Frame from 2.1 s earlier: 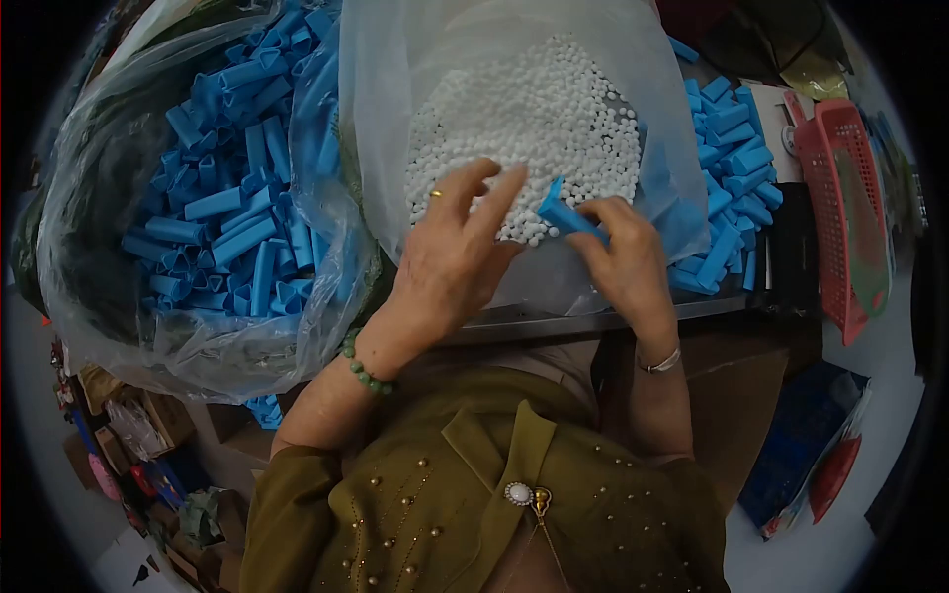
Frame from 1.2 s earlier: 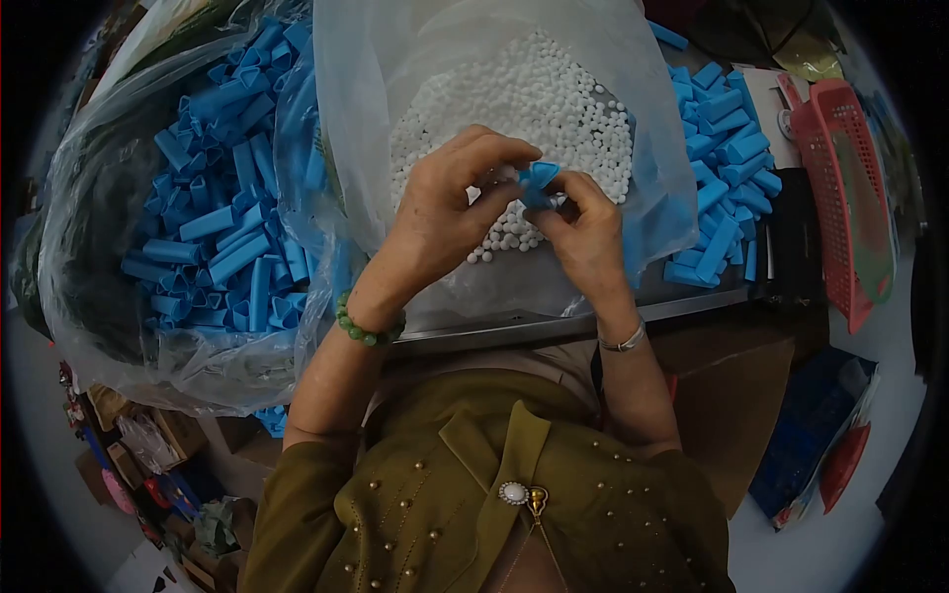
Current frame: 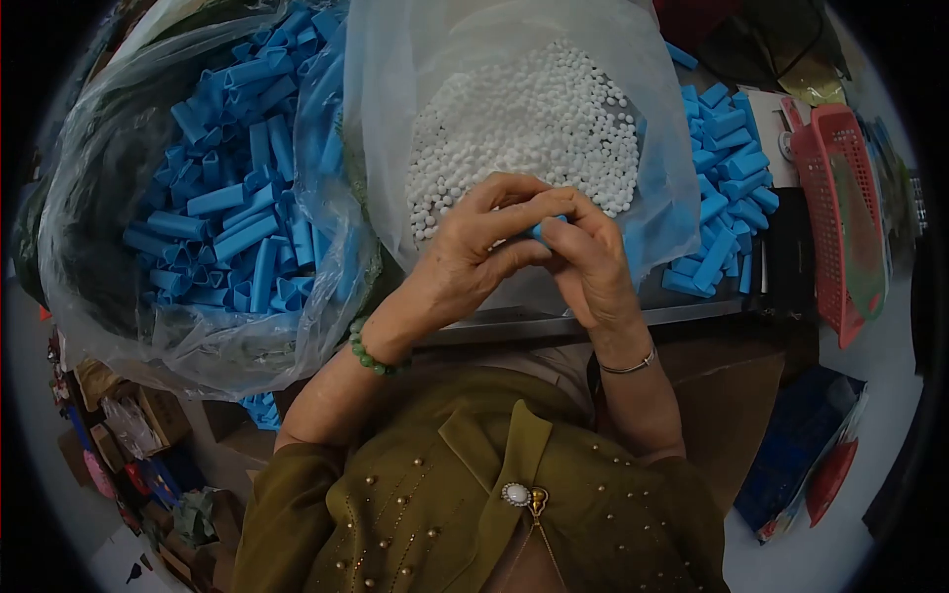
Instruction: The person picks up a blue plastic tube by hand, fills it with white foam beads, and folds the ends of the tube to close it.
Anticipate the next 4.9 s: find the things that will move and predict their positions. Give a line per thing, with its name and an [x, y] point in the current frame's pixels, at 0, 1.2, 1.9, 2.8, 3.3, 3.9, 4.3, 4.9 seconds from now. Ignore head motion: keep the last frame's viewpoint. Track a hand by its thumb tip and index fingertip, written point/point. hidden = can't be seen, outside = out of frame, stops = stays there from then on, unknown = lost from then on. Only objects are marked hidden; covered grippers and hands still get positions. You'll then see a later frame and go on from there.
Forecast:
blue plastic tube: [546, 228] [760, 156] stops
blue plastic tube: hidden [304, 196] [555, 172] [549, 186] [554, 185] [542, 212] [556, 243] [728, 120]
left hand: [548, 258]/[572, 203] [299, 206]/[292, 157] [514, 177]/[523, 140] [530, 187]/[568, 151] [518, 173]/[551, 134] [539, 237]/[558, 188] [483, 252]/[503, 196] [250, 189]/[247, 170]
right hand: [553, 216]/[529, 199] [502, 275]/[509, 223] [573, 187]/[574, 180] [541, 203]/[546, 176] [544, 203]/[549, 173] [556, 202]/[533, 189] [606, 246]/[567, 211] [643, 218]/[655, 170]

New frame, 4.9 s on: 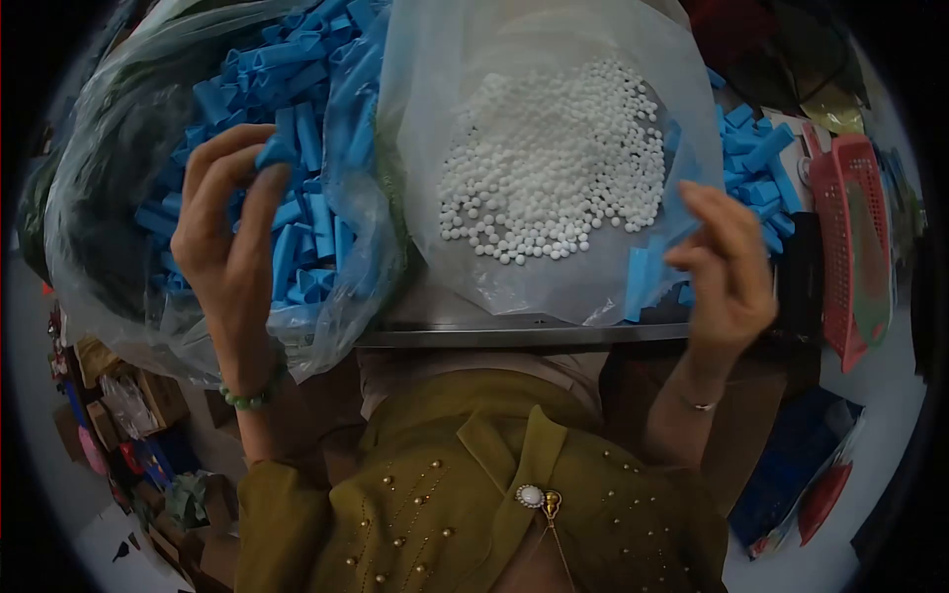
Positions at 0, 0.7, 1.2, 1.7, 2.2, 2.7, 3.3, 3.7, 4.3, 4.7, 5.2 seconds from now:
blue plastic tube: [277, 153] [599, 195] [588, 186] [575, 194] [588, 203] [591, 202] [581, 210] [582, 214] [616, 226] [594, 231] [563, 235]
left hand: [283, 177]/[281, 156] [553, 204]/[576, 147] [571, 185]/[590, 157] [561, 189]/[614, 150] [580, 198]/[646, 175] [589, 211]/[645, 181] [580, 228]/[600, 174] [550, 219]/[565, 181] [547, 192]/[556, 185] [595, 236]/[603, 207] [552, 249]/[575, 216]
right hand: [681, 241]/[696, 195] [606, 220]/[620, 210] [587, 211]/[595, 185] [567, 218]/[575, 189] [569, 221]/[580, 195] [573, 219]/[585, 188] [570, 231]/[581, 206] [568, 236]/[579, 203] [604, 241]/[614, 213] [585, 253]/[591, 223] [610, 233]/[562, 216]

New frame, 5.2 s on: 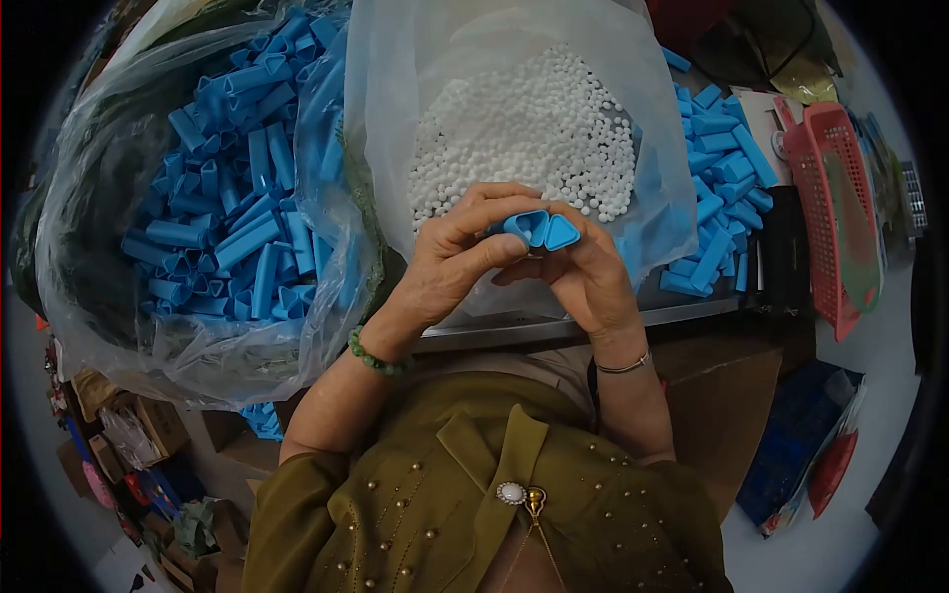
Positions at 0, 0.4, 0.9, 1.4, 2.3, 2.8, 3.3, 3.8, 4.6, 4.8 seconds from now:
blue plastic tube: [531, 230] [534, 228] [768, 147] [710, 146] stops
blue plastic tube: hidden hidden hidden [275, 143] [609, 201] [552, 190] [531, 178] [549, 184] [547, 211] [546, 220]
handful of white foam beads: hidden hidden hidden hidden hidden [477, 137] [497, 139] [506, 130] hidden hidden
left hand: [519, 244]/[540, 209] [532, 251]/[546, 203] [283, 173]/[265, 170] [284, 171]/[267, 154] [580, 171]/[571, 147] [484, 94]/[496, 109] [465, 80]/[510, 89] [473, 83]/[522, 91] [541, 223]/[555, 189] [558, 244]/[567, 197]
right hand: [575, 223]/[526, 211] [551, 216]/[514, 196] [811, 169]/[787, 137] [604, 232]/[591, 195] [602, 209]/[611, 196] [549, 209]/[559, 185] [522, 204]/[534, 177] [540, 206]/[546, 175] [589, 207]/[551, 188] [578, 204]/[546, 190]

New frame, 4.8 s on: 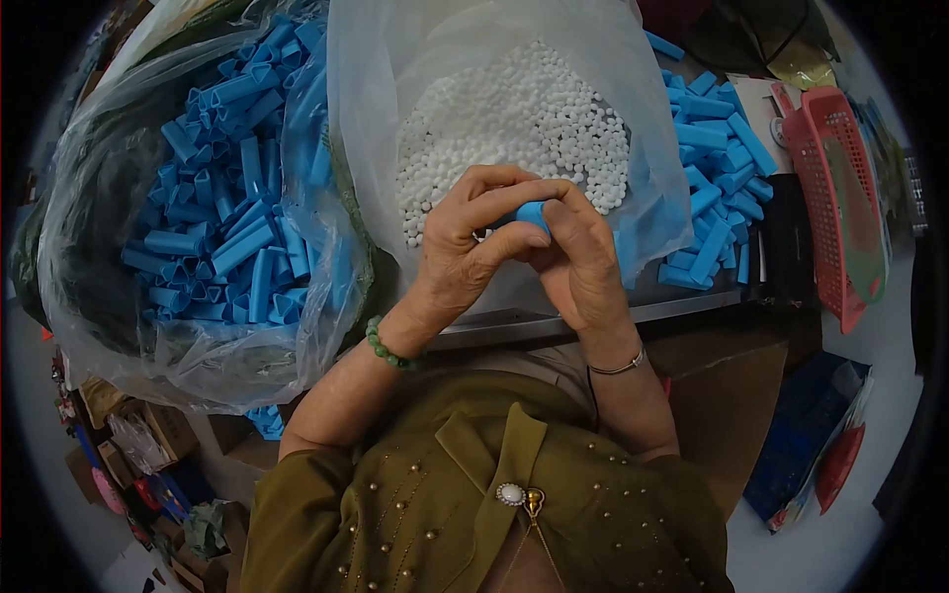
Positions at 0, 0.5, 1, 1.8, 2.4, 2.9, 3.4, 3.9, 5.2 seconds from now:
blue plastic tube: hidden hidden hidden [509, 213] [597, 193] [522, 175] [514, 170] [525, 180] [534, 212]
handful of white foam beads: hidden hidden hidden hidden hidden [467, 125] [475, 132] [488, 139] hidden
left hand: [542, 240]/[551, 192] [515, 270]/[515, 176] [257, 162]/[228, 144] [458, 213]/[494, 189] [546, 194]/[538, 167] [447, 64]/[479, 88] [438, 71]/[497, 78] [461, 72]/[512, 82] [524, 230]/[541, 186]
right hand: [561, 198]/[529, 185] [598, 222]/[556, 193] [781, 193]/[766, 151] [513, 230]/[513, 183] [591, 202]/[596, 187] [520, 201]/[530, 180] [511, 197]/[521, 180] [520, 201]/[529, 185] [554, 200]/[522, 189]

